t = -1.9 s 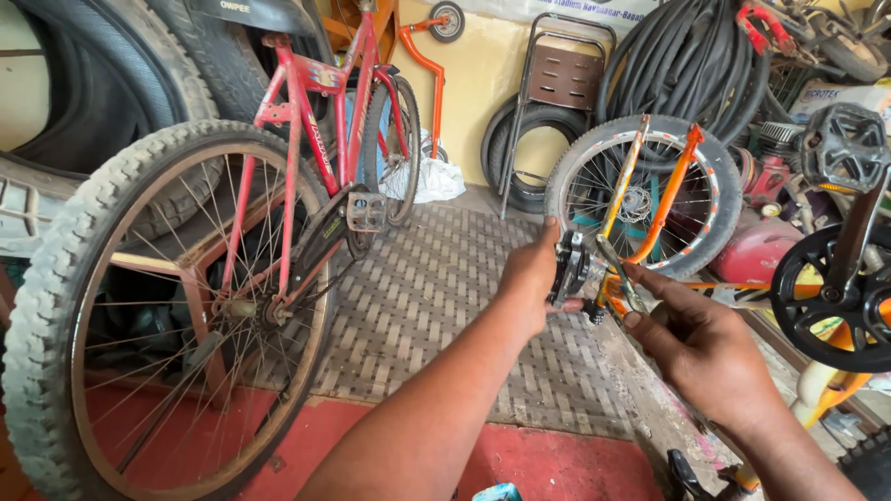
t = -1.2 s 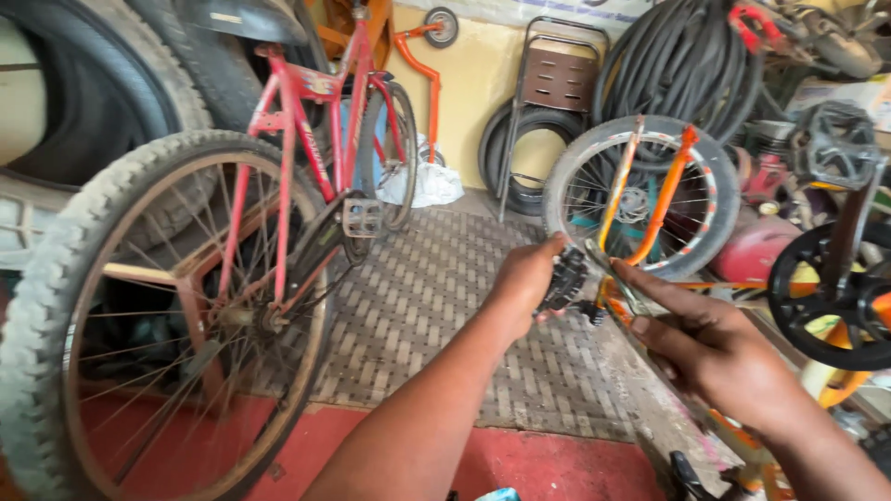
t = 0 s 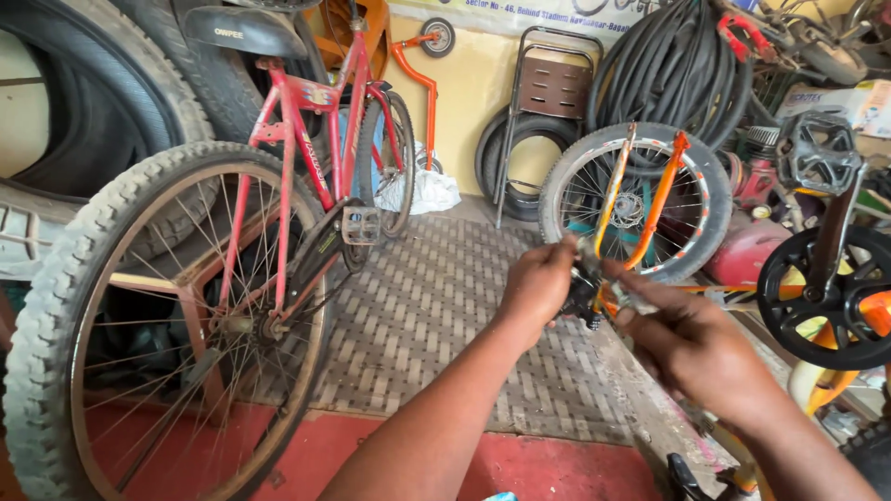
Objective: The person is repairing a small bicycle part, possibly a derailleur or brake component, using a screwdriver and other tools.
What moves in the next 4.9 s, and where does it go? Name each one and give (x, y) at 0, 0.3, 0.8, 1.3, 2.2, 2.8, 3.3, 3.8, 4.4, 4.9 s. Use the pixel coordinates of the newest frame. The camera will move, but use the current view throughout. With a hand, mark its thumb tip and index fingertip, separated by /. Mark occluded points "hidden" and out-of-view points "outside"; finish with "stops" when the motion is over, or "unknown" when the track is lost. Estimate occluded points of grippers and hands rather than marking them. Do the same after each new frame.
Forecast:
black and silver derailleur: (579, 289) (563, 276) (568, 284) (570, 289) (585, 282) (574, 279) (557, 262) (535, 258) (542, 261) (555, 270)
metal wrench: (614, 292) (643, 276) (605, 295) (589, 297) hidden hidden (578, 292) (560, 299) (571, 286) (569, 281)
left hand: (568, 238)/(579, 267) (556, 236)/(568, 256) (550, 226)/(571, 243) (555, 238)/(582, 245) (563, 232)/(592, 245) (547, 232)/(568, 238) (522, 228)/(540, 230) (504, 225)/(516, 226) (515, 216)/(519, 228) (538, 223)/(548, 230)
right hand: (623, 324)/(609, 273) (649, 306)/(650, 273) (601, 323)/(596, 271) (589, 324)/(588, 274) (595, 326)/(584, 276) (578, 312)/(574, 270) (570, 332)/(569, 286) (552, 318)/(560, 285) (562, 306)/(569, 270) (570, 311)/(569, 268)

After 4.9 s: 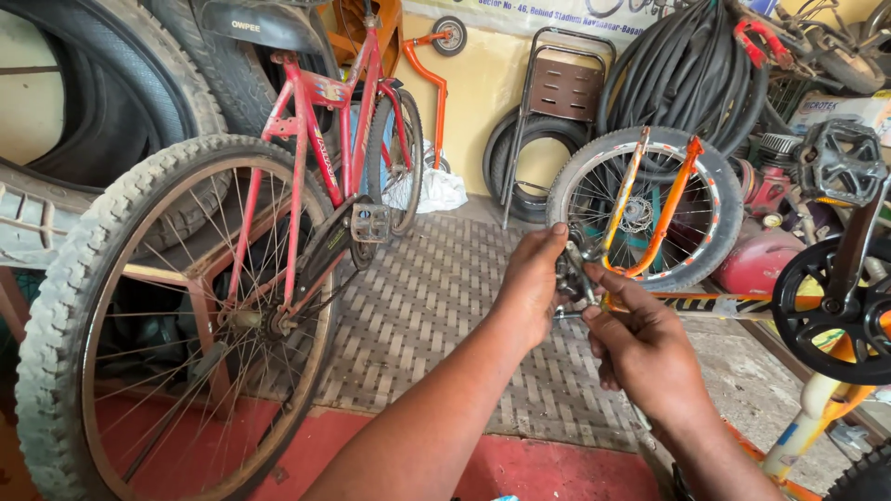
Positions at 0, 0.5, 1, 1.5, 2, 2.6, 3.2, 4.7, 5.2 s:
black and silver derailleur: (569, 274) (547, 273) (572, 273) (591, 272) (568, 276) (582, 281) (567, 282) (557, 277) (557, 268)
metal wrench: (586, 285) (582, 305) (595, 284) (606, 284) (579, 307) (605, 298) hidden (563, 294) (603, 297)
left hand: (555, 227)/(564, 234) (523, 226)/(543, 238) (558, 236)/(577, 242) (567, 233)/(588, 239) (570, 232)/(555, 237) (563, 229)/(554, 243) (555, 216)/(543, 227) (534, 218)/(557, 246) (528, 220)/(549, 234)
right hand: (587, 314)/(586, 273) (582, 331)/(584, 284) (590, 301)/(597, 261) (589, 307)/(596, 264) (577, 313)/(578, 284) (590, 309)/(595, 274) (585, 326)/(584, 283) (571, 321)/(571, 270) (593, 322)/(593, 273)

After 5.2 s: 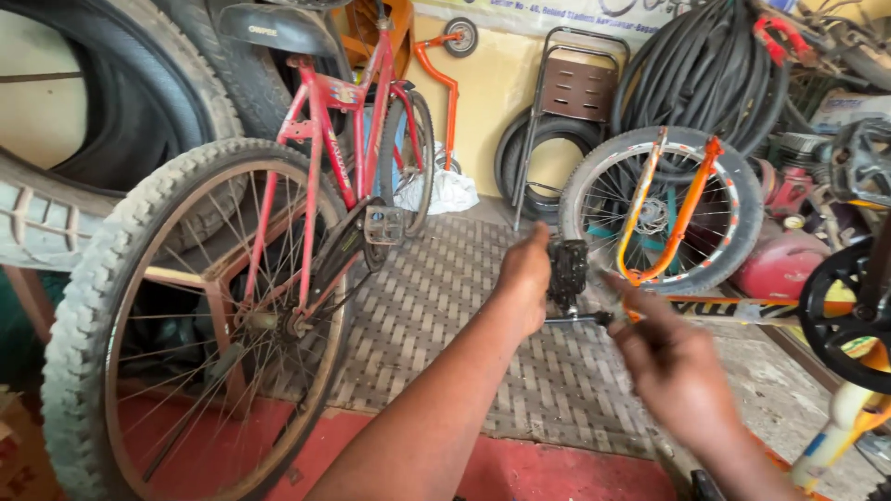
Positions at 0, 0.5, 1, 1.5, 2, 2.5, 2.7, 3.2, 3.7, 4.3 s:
black and silver derailleur: (567, 273) (596, 292) (560, 282) (585, 289) (579, 277) (576, 277) (578, 279) (553, 276) stops
metal wrench: (615, 303) (621, 297) (608, 305) (614, 295) (621, 284) (591, 298) (615, 297) (578, 308) (576, 309) (567, 306)
left hand: (537, 224)/(559, 238) (581, 248)/(596, 250) (559, 239)/(576, 251) (573, 231)/(591, 264) (548, 224)/(575, 239) (569, 227)/(577, 232) (564, 228)/(566, 242) (526, 215)/(562, 242) (531, 220)/(569, 246) (510, 224)/(553, 242)
right hand: (606, 329)/(604, 278) (609, 312)/(612, 272) (613, 323)/(602, 278) (597, 318)/(590, 271) (617, 304)/(617, 258) (597, 319)/(601, 272) (600, 318)/(600, 271) (576, 338)/(574, 284) (584, 338)/(583, 282) (574, 342)/(569, 285)

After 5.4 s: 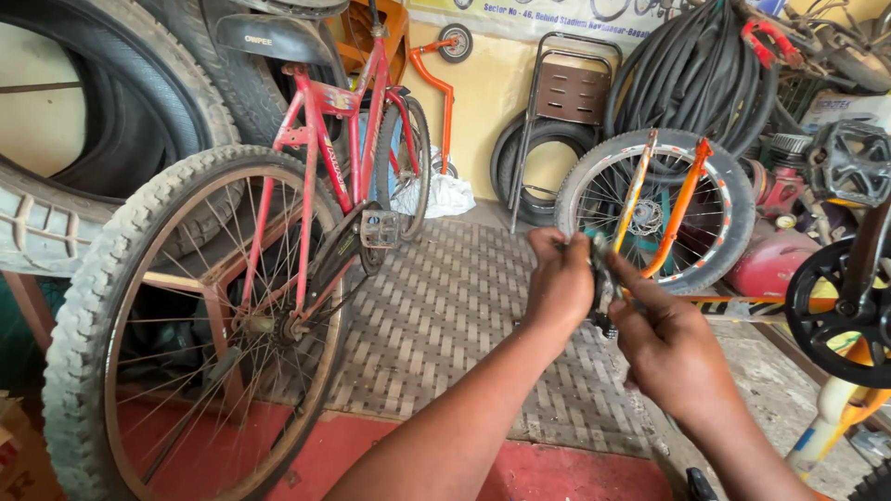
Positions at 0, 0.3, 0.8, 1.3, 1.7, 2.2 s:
black and silver derailleur: (597, 278) (610, 273) (563, 273) (572, 279) (577, 281) (576, 290)
left hand: (578, 232)/(564, 236) (589, 236)/(564, 235) (554, 226)/(568, 257) (548, 217)/(574, 247) (555, 248)/(576, 259) (551, 249)/(567, 256)
right hand: (610, 300)/(612, 253) (616, 296)/(620, 260) (603, 310)/(606, 260) (606, 313)/(612, 265) (622, 317)/(623, 269) (622, 326)/(611, 291)

